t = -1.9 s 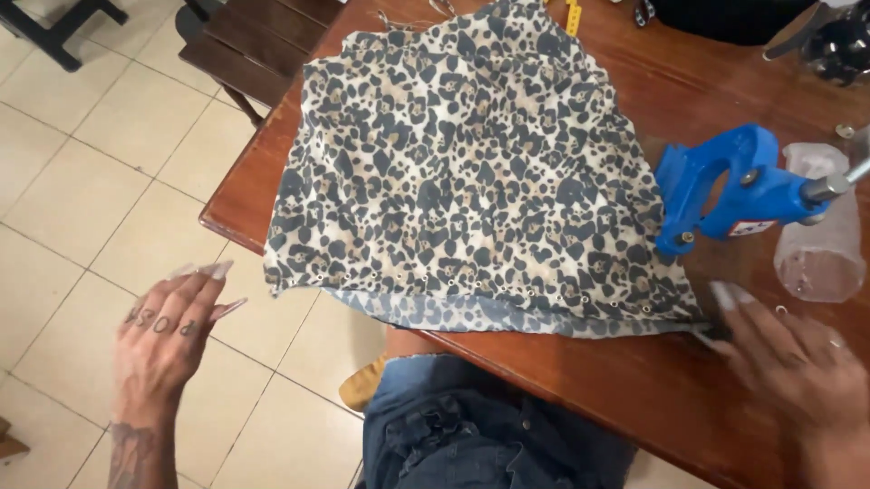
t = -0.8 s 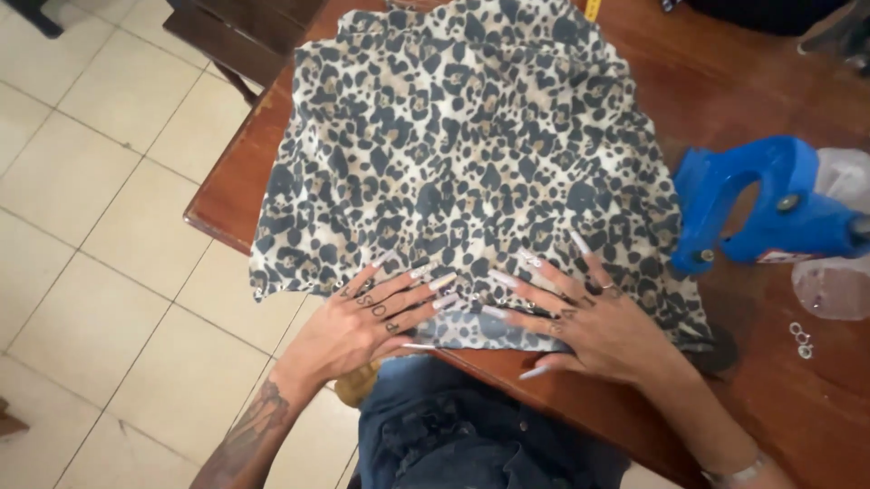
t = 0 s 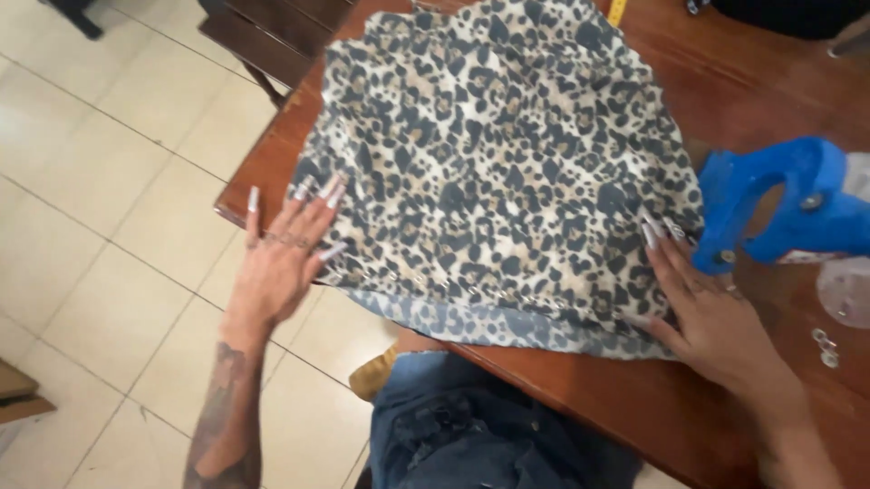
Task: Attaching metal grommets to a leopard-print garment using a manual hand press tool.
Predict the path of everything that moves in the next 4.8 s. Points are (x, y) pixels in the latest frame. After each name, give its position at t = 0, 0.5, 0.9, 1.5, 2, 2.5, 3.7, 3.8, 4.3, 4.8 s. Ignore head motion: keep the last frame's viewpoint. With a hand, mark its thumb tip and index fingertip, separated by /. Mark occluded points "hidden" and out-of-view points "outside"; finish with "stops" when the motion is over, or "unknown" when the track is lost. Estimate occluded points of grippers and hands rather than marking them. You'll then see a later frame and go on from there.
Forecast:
leopard-print garment: (500, 187) (489, 181) (499, 168) stops
translucent mesh pouch: (848, 272) (848, 272) (848, 272) (848, 272) (848, 272) (848, 272) outside outside outside outside
left hand: (333, 250)/(336, 204) (310, 214)/(326, 162) (451, 340)/(467, 270) (505, 356)/(533, 295) (535, 372)/(529, 286) (457, 282)/(464, 224) (832, 262)/(831, 231) (822, 244)/(824, 226) (866, 224)/(854, 220) (856, 223)/(845, 221)
right hand: (633, 319)/(646, 243) (614, 321)/(646, 249) (587, 386)/(599, 312) (642, 363)/(686, 309) (767, 394)/(839, 356) outside outside outside outside outside

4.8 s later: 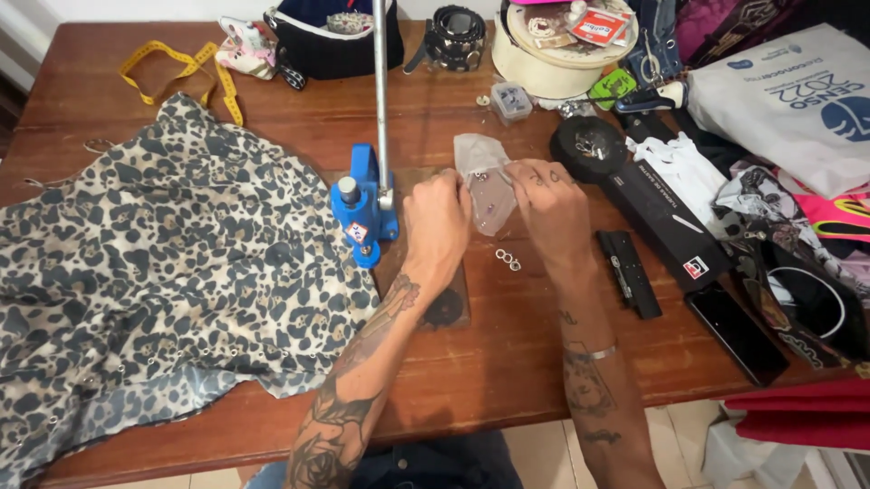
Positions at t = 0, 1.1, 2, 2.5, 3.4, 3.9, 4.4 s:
leopard-print garment: (170, 285) (165, 300) (134, 316) (120, 329) (103, 313) (65, 330) (153, 325)
blue hand press on base board: (359, 206) (359, 206) (359, 206) (359, 206) (363, 146) (352, 104) (352, 104)
left hand: (462, 190)/(459, 192) (205, 398)/(200, 381) (297, 375)/(285, 369) (256, 353)/(243, 357) (170, 369)/(167, 380) (170, 313)/(151, 329) (228, 226)/(216, 234)
right hand: (515, 179)/(507, 170) (456, 322)/(458, 302) (380, 320)/(382, 324) (369, 334)/(384, 309) (359, 273)/(382, 196) (323, 258)/(325, 231) (385, 261)/(380, 250)

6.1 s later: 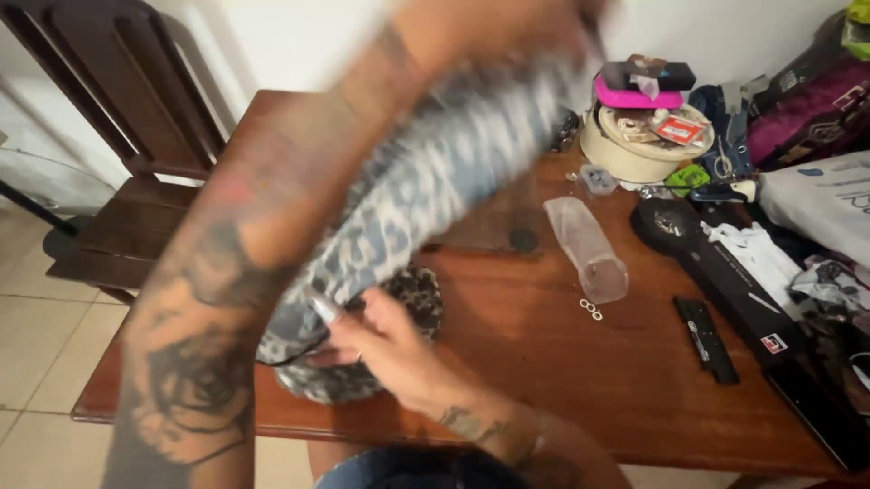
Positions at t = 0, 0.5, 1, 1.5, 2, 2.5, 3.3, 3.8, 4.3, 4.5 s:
leopard-print garment: (401, 224) (401, 297) (398, 292) (407, 272) stops
left hand: (616, 121)/(592, 101) (545, 381)/(576, 366) (357, 380)/(383, 349) (404, 376)/(418, 366) (402, 379)/(424, 344) (415, 407)/(436, 365) (463, 415)/(475, 357) (490, 369)/(506, 332) (484, 367)/(495, 326) (466, 369)/(480, 330)
right hand: (333, 322)/(328, 303) (387, 400)/(376, 374) (515, 356)/(491, 338) (519, 345)/(505, 324) (488, 380)/(471, 329) (494, 413)/(465, 362) (554, 382)/(542, 339) (559, 372)/(547, 336) (567, 368)/(567, 351) (563, 347)/(553, 338)

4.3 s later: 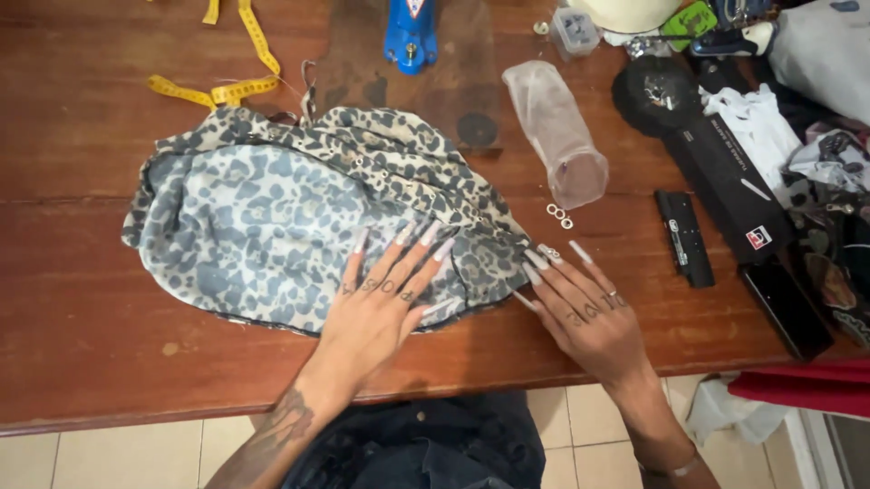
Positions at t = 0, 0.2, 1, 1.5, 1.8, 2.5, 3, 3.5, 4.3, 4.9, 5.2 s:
leopard-print garment: (319, 217) (319, 217) (319, 217) (319, 217) (319, 217) (319, 217) (319, 217) (319, 217) (324, 261) (353, 212) (297, 216)
yellow measuring tape: (264, 54) (264, 54) (264, 54) (264, 54) outside outside (385, 417) (453, 315) (416, 351) (449, 320) (467, 303)
left hand: (431, 304)/(441, 256) (408, 309)/(423, 263) (374, 312)/(374, 255) (210, 79)/(194, 65) (189, 14)/outside (312, 342)/(295, 236) (88, 218)/(68, 216) (315, 342)/(318, 343) (292, 319)/(232, 315) (152, 44)/(142, 27) (107, 88)/(112, 29)
right hand: (528, 301)/(529, 281) (524, 283)/(513, 273) (458, 289)/(435, 252) (447, 303)/(427, 283) (475, 293)/(458, 266) (270, 85)/(301, 4) (254, 360)/(260, 335) (382, 353)/(398, 309) (440, 274)/(460, 263) (427, 338)/(452, 309) (470, 322)/(454, 289)

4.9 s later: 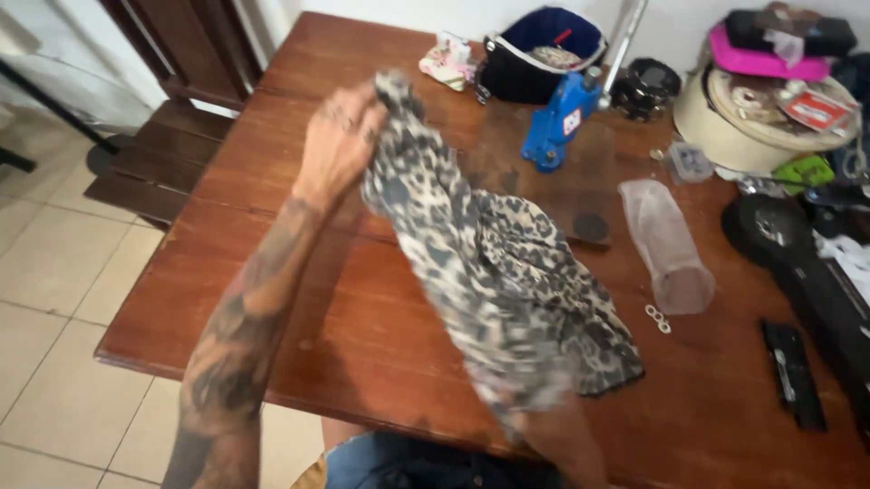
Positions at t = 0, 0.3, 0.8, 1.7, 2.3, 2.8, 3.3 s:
leopard-print garment: (496, 265) (459, 257) stops
yellow measuring tape: (539, 384) (560, 371) (621, 335) (688, 319) (535, 243) (402, 284) (404, 292)
left hand: (377, 122)/(376, 110) (333, 144)/(353, 108) (402, 352)/(413, 292) (543, 427)/(565, 415) unknown
right hand: (508, 400)/(537, 378) (557, 393)/(548, 358) (590, 380)/(609, 351) (847, 226)/(785, 216) (627, 331)/(630, 276) (661, 411)/(655, 395) (570, 378)/(564, 365)

